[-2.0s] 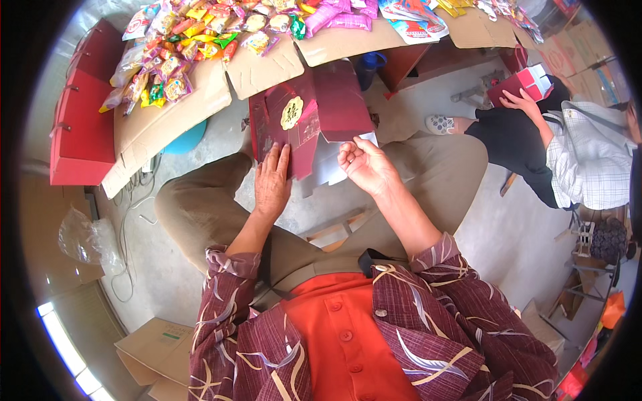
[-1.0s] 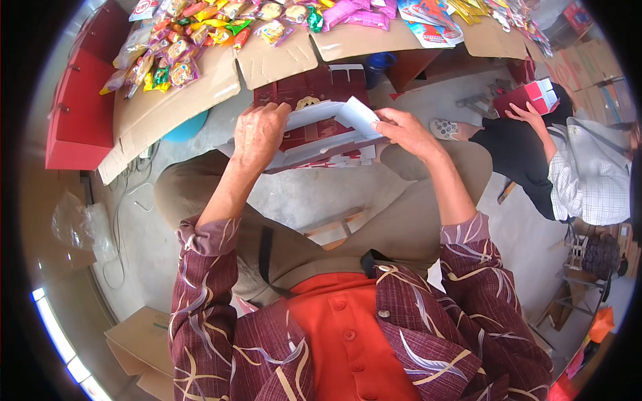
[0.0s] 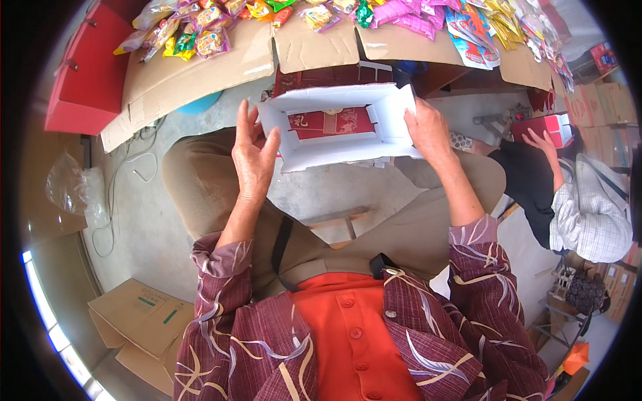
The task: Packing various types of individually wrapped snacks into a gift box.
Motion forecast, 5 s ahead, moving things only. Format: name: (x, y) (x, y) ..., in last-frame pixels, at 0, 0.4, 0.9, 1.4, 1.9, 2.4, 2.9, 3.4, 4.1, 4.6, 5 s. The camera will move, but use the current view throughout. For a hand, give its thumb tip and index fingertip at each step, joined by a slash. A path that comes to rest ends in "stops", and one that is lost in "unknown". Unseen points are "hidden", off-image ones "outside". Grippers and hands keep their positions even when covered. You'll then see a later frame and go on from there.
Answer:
red gift box with white interior: (336, 125) (338, 119) (337, 116) (340, 116) stops
left hand: (273, 130)/(244, 102) (283, 131)/(280, 107) (284, 121)/(278, 102) (271, 111)/(279, 106) (259, 98)/(264, 86) (276, 106)/(279, 96) (273, 108)/(281, 100) (292, 124)/(283, 99) (298, 111)/(288, 85) (292, 111)/(282, 91) (289, 120)/(284, 100)
right hand: (407, 112)/(409, 102) (395, 108)/(400, 87) (388, 108)/(397, 93) (418, 104)/(407, 101) (430, 109)/(407, 97) (417, 106)/(399, 98) (417, 106)/(397, 103) (427, 100)/(403, 100) (422, 104)/(398, 107) (393, 112)/(394, 108) (391, 115)/(396, 107)

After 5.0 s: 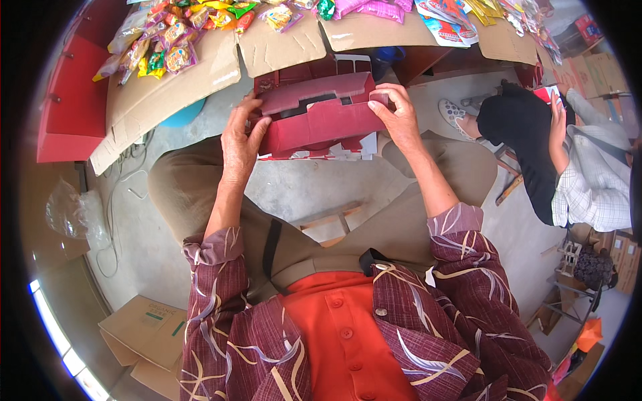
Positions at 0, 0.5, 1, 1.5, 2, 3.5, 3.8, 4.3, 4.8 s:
left hand: (267, 122)/(259, 103) (274, 121)/(263, 102) (273, 128)/(267, 107) (286, 135)/(267, 102) (317, 152)/(330, 122) (314, 150)/(319, 125) (304, 149)/(283, 106) (284, 129)/(241, 106) (271, 125)/(246, 108)
right hand: (370, 105)/(374, 97) (374, 110)/(373, 105) (368, 110)/(372, 90) (364, 117)/(371, 87) (361, 112)/(365, 90) (331, 82)/(336, 74) (332, 85)/(336, 74) (382, 92)/(382, 82) (381, 91)/(373, 88)

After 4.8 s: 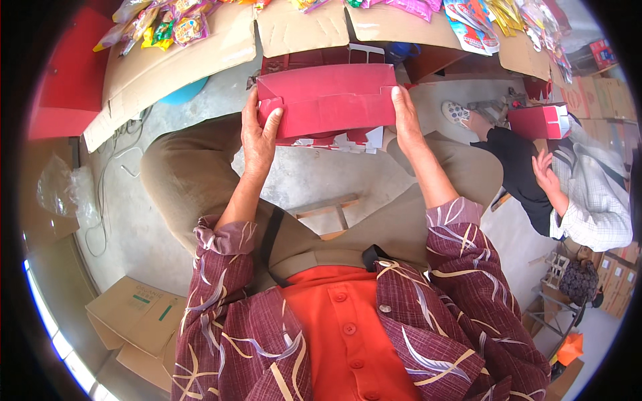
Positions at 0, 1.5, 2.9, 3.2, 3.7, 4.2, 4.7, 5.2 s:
red gift box with white interior: (327, 100) (346, 94) (319, 95) (332, 93) (328, 96) (330, 98) (332, 97) (328, 103)
left hand: (279, 109)/(254, 89) (285, 100)/(291, 103) (240, 113)/(244, 103) (276, 96)/(260, 83) (266, 99)/(261, 81) (261, 103)/(274, 84) (264, 102)/(257, 74) (259, 108)/(261, 95)
right hand: (398, 87)/(387, 82) (424, 93)/(411, 93) (409, 89)/(399, 88) (395, 91)/(393, 86) (392, 106)/(386, 94) (402, 95)/(397, 87) (397, 104)/(403, 82) (391, 102)/(391, 91)

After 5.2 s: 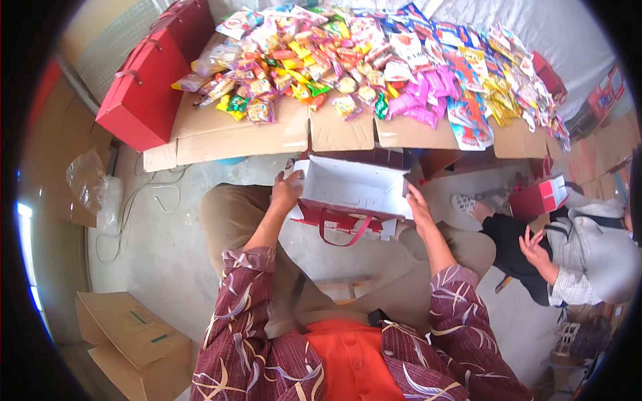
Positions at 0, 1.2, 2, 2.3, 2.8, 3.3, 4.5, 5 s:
green foil candy: (238, 104) (238, 104) (238, 104) (238, 104) (245, 100) (263, 65) (321, 184) (321, 184)
biscuit in purple-edged wrapper: (260, 111) (260, 111) (260, 111) (260, 109) (259, 105) (274, 86) (345, 191) (345, 191)
left hand: (295, 187)/(298, 176) (354, 189)/(344, 181) (371, 204)/(366, 196) (373, 205)/(368, 195) (371, 205)/(367, 195) (368, 211)/(366, 201) (366, 222)/(370, 221) (363, 224)/(360, 223)
right hand: (406, 195)/(407, 185) (420, 170)/(421, 152) (258, 120)/(240, 97) (256, 113)/(240, 97) (249, 109)/(241, 95) (254, 68)/(257, 67) (389, 141)/(384, 132) (381, 116)/(385, 89)

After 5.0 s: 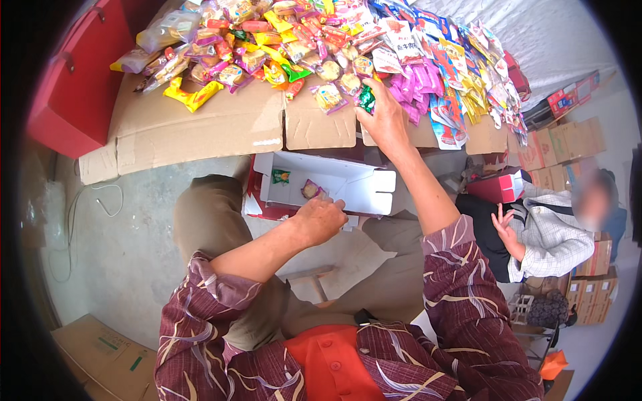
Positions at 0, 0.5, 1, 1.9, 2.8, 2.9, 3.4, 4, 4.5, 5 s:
green foil candy: (366, 99) (360, 101) (377, 102) (324, 202) hidden hidden hidden hidden hidden hidden
round biscuit in clear purple wrapper: (349, 83) (349, 85) (368, 101) (324, 195) (324, 195) (324, 195) hidden hidden hidden hidden
small magenta snack packet: (387, 97) (387, 97) (387, 97) (387, 97) (350, 133) (335, 162) (313, 190) stops
white snack pouch with red print: hidden hidden hidden hidden hidden hidden (428, 42) (427, 37) (440, 86) (330, 177)
left hand: (335, 223)/(331, 222) (339, 224)/(332, 224) (334, 228)/(334, 224) (331, 238)/(342, 222) (351, 231)/(355, 222) (346, 232)/(353, 222) (342, 230)/(352, 220) (344, 228)/(351, 219) (353, 226)/(355, 217) (362, 239)/(364, 234)
right hand: (359, 109)/(368, 80) (349, 108)/(357, 87) (378, 86)/(377, 82) (394, 162)/(392, 149) (362, 146)/(360, 124) (357, 168)/(353, 144) (442, 108)/(444, 94) (425, 49)/(426, 42) (480, 95)/(466, 80) (361, 177)/(348, 166)

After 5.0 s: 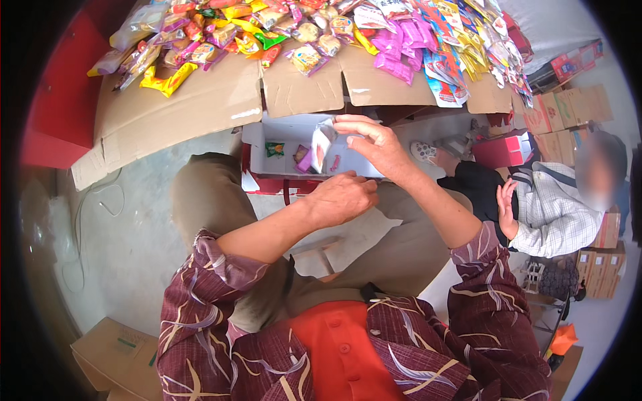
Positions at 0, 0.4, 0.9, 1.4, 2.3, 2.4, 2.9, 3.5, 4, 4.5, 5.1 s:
red gift box with white interior: (306, 150) (310, 153) (320, 153) (320, 156) (323, 158) (325, 158) (324, 160) (320, 158) (305, 151) (312, 158) (312, 158)
white snack pouch with red print: (322, 144) (289, 148) (289, 148) (289, 148) (289, 148) (289, 148) (289, 148) (289, 148) (289, 148) (289, 148) hidden
pale pink cartoon snack bag: hidden hidden outside outside outside outside outside outside (350, 171) (328, 164) hidden
pale pink cartoon snack bag: hidden hidden outside outside outside outside outside outside (368, 145) (354, 147) (312, 145)
left hand: (360, 207)/(362, 201) (352, 210)/(354, 199) (364, 187)/(365, 180) (370, 189)/(371, 176) (374, 190)/(373, 178) (375, 191)/(373, 178) (372, 193)/(370, 180) (364, 193)/(361, 183) (367, 212)/(369, 205) (354, 229)/(358, 216) (354, 228)/(360, 214)
right hand: (352, 140)/(337, 130) (354, 143)/(341, 137) (303, 40)/(290, 34) outside outside outside outside outside (379, 141)/(376, 149) (376, 141)/(370, 146) (347, 151)/(342, 150)

